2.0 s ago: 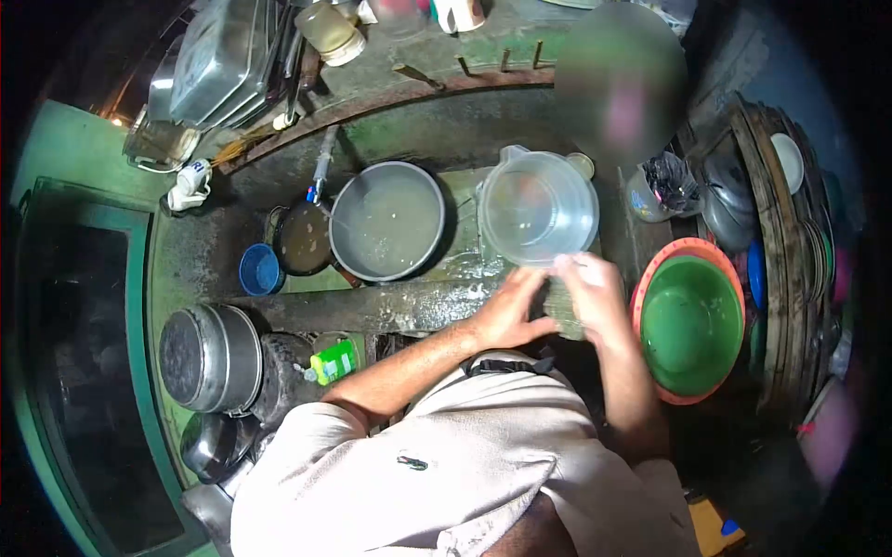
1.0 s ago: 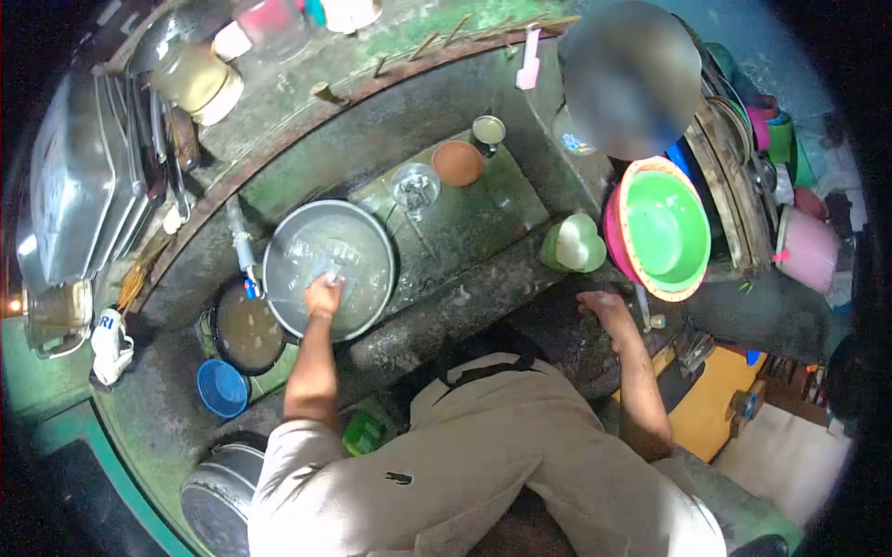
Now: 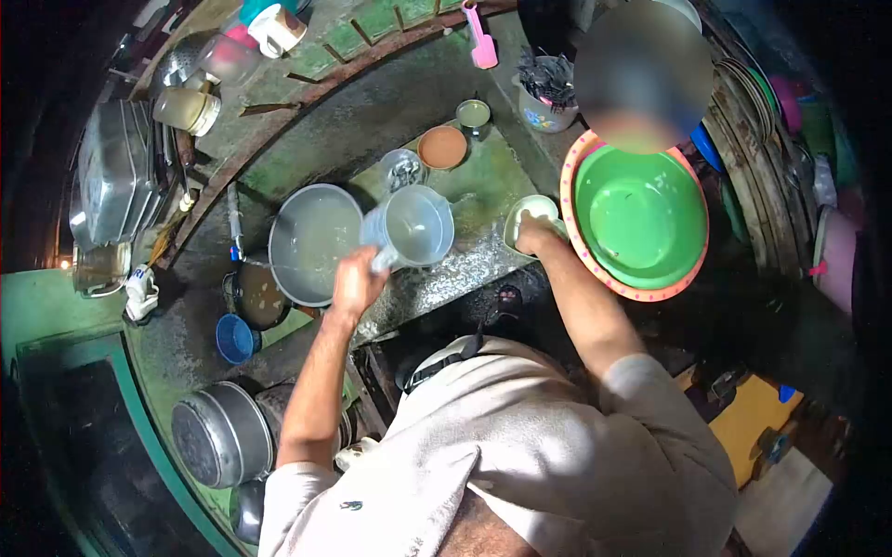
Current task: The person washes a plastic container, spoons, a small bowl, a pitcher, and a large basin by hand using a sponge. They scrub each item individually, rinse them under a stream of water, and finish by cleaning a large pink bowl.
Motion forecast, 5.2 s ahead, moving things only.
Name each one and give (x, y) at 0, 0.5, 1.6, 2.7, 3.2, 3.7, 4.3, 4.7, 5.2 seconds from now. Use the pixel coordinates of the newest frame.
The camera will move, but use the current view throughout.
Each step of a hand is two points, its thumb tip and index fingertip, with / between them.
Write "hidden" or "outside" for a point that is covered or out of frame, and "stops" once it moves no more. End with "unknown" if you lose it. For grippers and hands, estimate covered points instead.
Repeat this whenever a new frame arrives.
clear plastic pitcher: (410, 227) (402, 288) (399, 276) (412, 272) (403, 271) (411, 270) (411, 278) (422, 268) (431, 270)
green scouring sponge: (527, 220) (420, 261) hidden hidden hidden (406, 300) (413, 269) (416, 262) (421, 253)
left hand: (388, 270)/(383, 261) (396, 327)/(382, 318) (397, 311)/(388, 304) (414, 283)/(410, 254) (390, 271)/(388, 249) (393, 268)/(402, 244) (385, 287)/(391, 248) (393, 270)/(391, 252) (400, 276)/(404, 244)
right hand: (522, 239)/(527, 214) (415, 269)/(420, 241) (393, 286)/(390, 292) (406, 296)/(390, 282) (380, 298)/(379, 287) (390, 287)/(385, 289) (421, 294)/(428, 277) (404, 248)/(395, 253) (427, 283)/(424, 268)

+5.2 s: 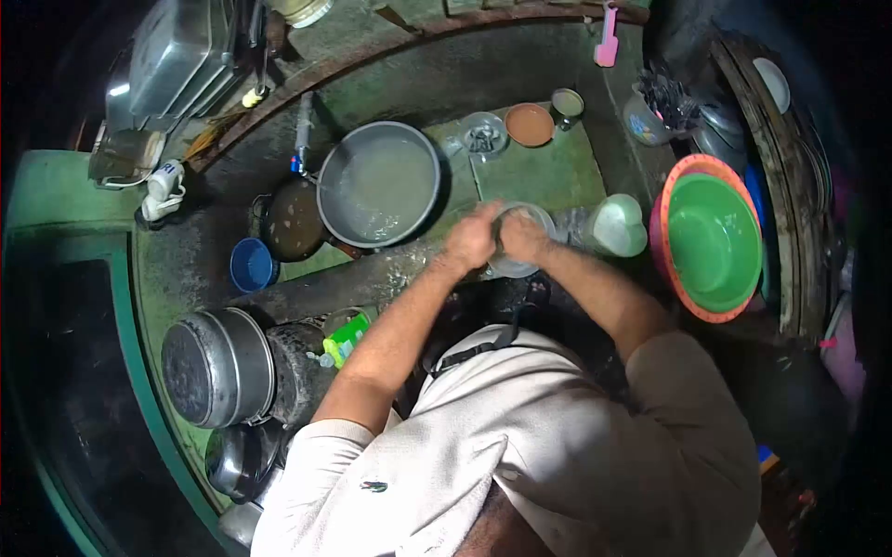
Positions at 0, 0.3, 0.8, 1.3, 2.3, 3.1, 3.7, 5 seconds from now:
clear plastic pitcher: (520, 237) (517, 227) (524, 223) (524, 216) (511, 148) (476, 173) stops
green scouring sponge: (508, 217) (514, 212) (521, 220) (529, 230) (617, 193) (710, 227) (745, 244) (756, 299)
left hand: (486, 233)/(497, 203) (502, 218)/(500, 198) (492, 218)/(491, 201) (519, 257)/(508, 243) (507, 171)/(511, 171) (477, 225)/(474, 214) (693, 262)/(678, 207) (659, 223)/(654, 196)
right hand: (500, 250)/(498, 234) (522, 194)/(504, 191) (489, 239)/(497, 237) (534, 246)/(528, 223) (636, 176)/(623, 179) (751, 235)/(761, 233) (746, 230)/(756, 228) (763, 276)/(756, 280)

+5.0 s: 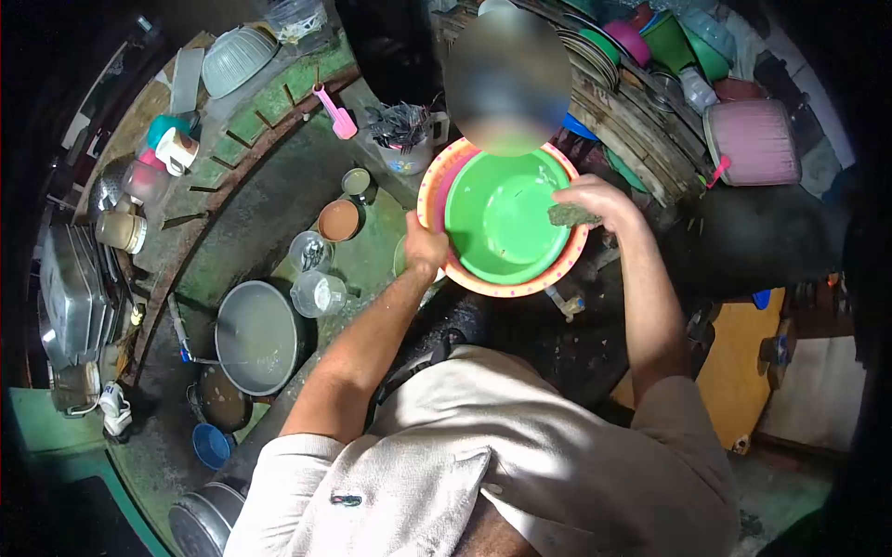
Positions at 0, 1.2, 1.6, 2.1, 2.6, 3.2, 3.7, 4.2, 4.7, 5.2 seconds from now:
green scouring sponge: (571, 214) (245, 329) (263, 335) (275, 347) (191, 421) (421, 264) (330, 311) (253, 329) (264, 310) (247, 350)
green plastic basin: (507, 214) (244, 313) (249, 342) (244, 352) (237, 417) (284, 366) (322, 358) (250, 329) (242, 300) (275, 298)
orange-rimmed pink colander: (502, 217) (509, 198) stops
left hand: (439, 234)/(423, 216) (258, 407)/(262, 402) (244, 393)/(251, 394) (233, 390)/(223, 388) (237, 430)/(243, 425) (270, 409)/(264, 400) (322, 399)/(325, 389) (261, 399)/(228, 379) (246, 370)/(201, 351) (275, 372)/(262, 346)
right hand: (558, 191)/(559, 200) (242, 335)/(241, 324) (252, 327)/(250, 325) (263, 345)/(261, 342) (179, 410)/(182, 413) (420, 271)/(425, 255) (324, 321)/(324, 301) (253, 341)/(255, 331) (262, 322)/(262, 315) (265, 346)/(243, 335)

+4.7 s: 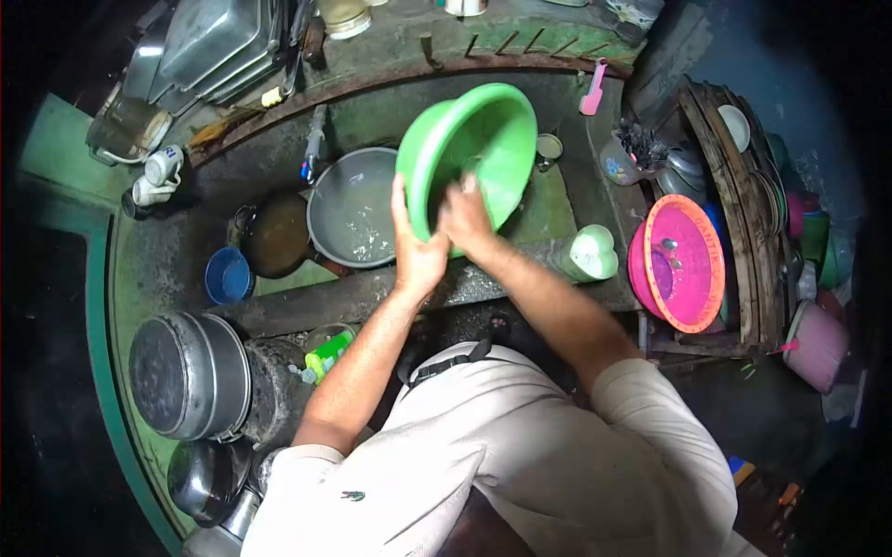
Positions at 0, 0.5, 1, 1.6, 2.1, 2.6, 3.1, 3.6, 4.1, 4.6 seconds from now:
green scouring sponge: (453, 191) (429, 215) (438, 190) (462, 215) (456, 208) (463, 201) (414, 222) (442, 213) (428, 228) (426, 197)
green plastic basin: (467, 167) (485, 189) (480, 200) (470, 175) (455, 154) (436, 153) (412, 167) (403, 184) (424, 181) (476, 207)
left hand: (431, 234)/(392, 178) (452, 257)/(449, 223) (450, 266)/(436, 227) (438, 247)/(410, 195) (409, 215)/(404, 178) (379, 205)/(364, 170) (386, 225)/(368, 191) (355, 227)/(335, 186) (397, 230)/(365, 194) (425, 247)/(400, 195)
right hand: (443, 200)/(444, 192) (453, 225)/(435, 198) (457, 183)/(458, 168) (453, 244)/(448, 227) (475, 230)/(457, 212) (476, 229)/(458, 216) (432, 251)/(414, 239) (447, 244)/(434, 234) (443, 257)/(430, 245) (427, 212)/(420, 195)

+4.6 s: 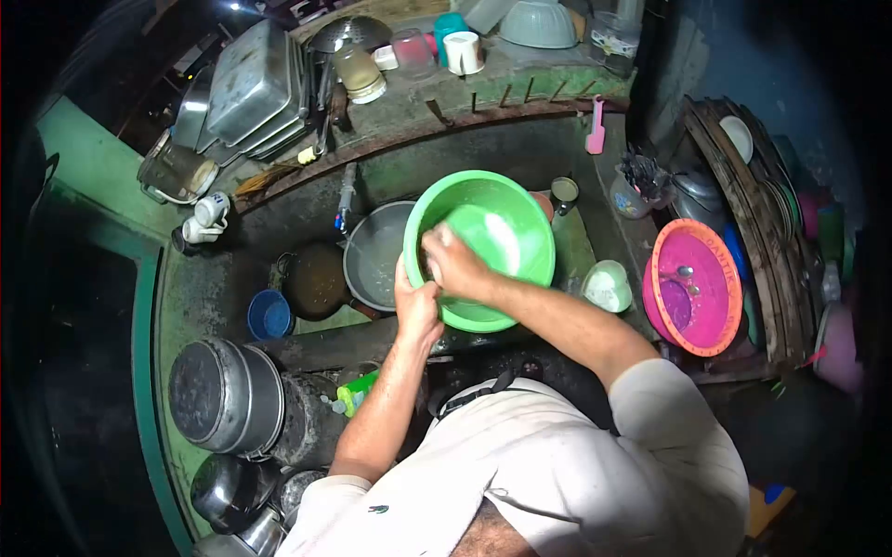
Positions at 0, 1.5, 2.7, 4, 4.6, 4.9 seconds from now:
green scouring sponge: (438, 244) (516, 239) (698, 284) (714, 243) (552, 251) (540, 245)
green plastic basin: (479, 249) (452, 226) (553, 245) stops
metal spoons: (686, 278) (686, 278) (686, 278) (710, 264) (539, 267) (528, 264)
left hand: (435, 286)/(413, 242) (469, 234)/(459, 219) (539, 277)/(550, 265) (528, 287)/(538, 292) (544, 261)/(554, 255) (526, 273)/(537, 268)
right hand: (439, 257)/(432, 242) (497, 235)/(506, 219) (699, 276)/(695, 281) (709, 261)/(706, 258) (554, 253)/(554, 234) (531, 229)/(538, 224)

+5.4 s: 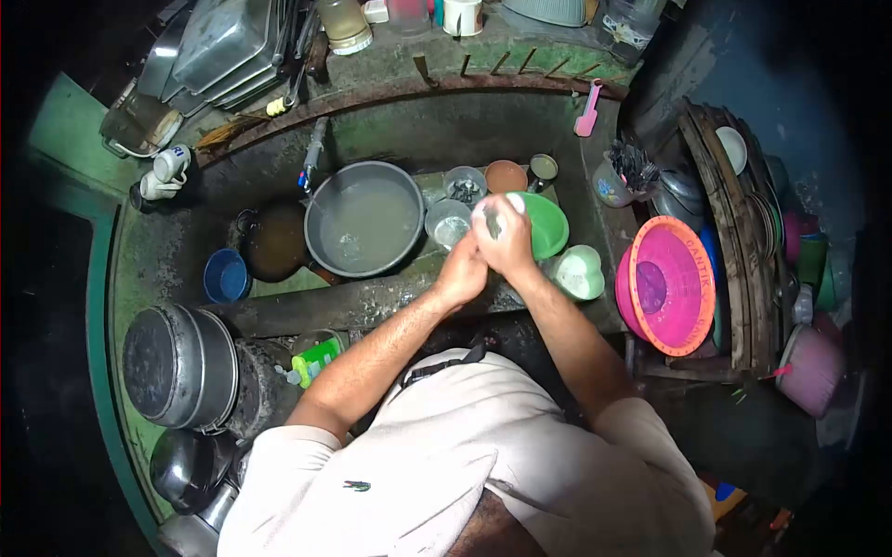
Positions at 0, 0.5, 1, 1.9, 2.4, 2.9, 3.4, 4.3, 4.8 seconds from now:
green scouring sponge: (493, 221) (486, 248) (487, 232) (633, 251) (659, 303) (687, 275) (511, 195) (488, 197) (476, 199)
metal spoons: (483, 255) (458, 270) (472, 273) (490, 184) hidden hidden hidden hidden hidden
small purple plastic bowl: (649, 287) (649, 287) (649, 287) (649, 287) (642, 287) (651, 258) (486, 191) (458, 180) (482, 207)
left hand: (482, 249)/(496, 239) (451, 290)/(457, 289) (462, 279)/(478, 275) (485, 185)/(488, 184) (479, 203)/(477, 203) (594, 232)/(591, 207) (448, 182)/(494, 175) (455, 209)/(447, 176) (441, 202)/(455, 193)
right hand: (486, 208)/(491, 201) (489, 212)/(476, 220) (488, 219)/(495, 212) (625, 253)/(621, 249) (650, 290)/(666, 276) (673, 248)/(674, 247) (514, 198)/(504, 182) (461, 178)/(461, 160) (467, 208)/(463, 191)

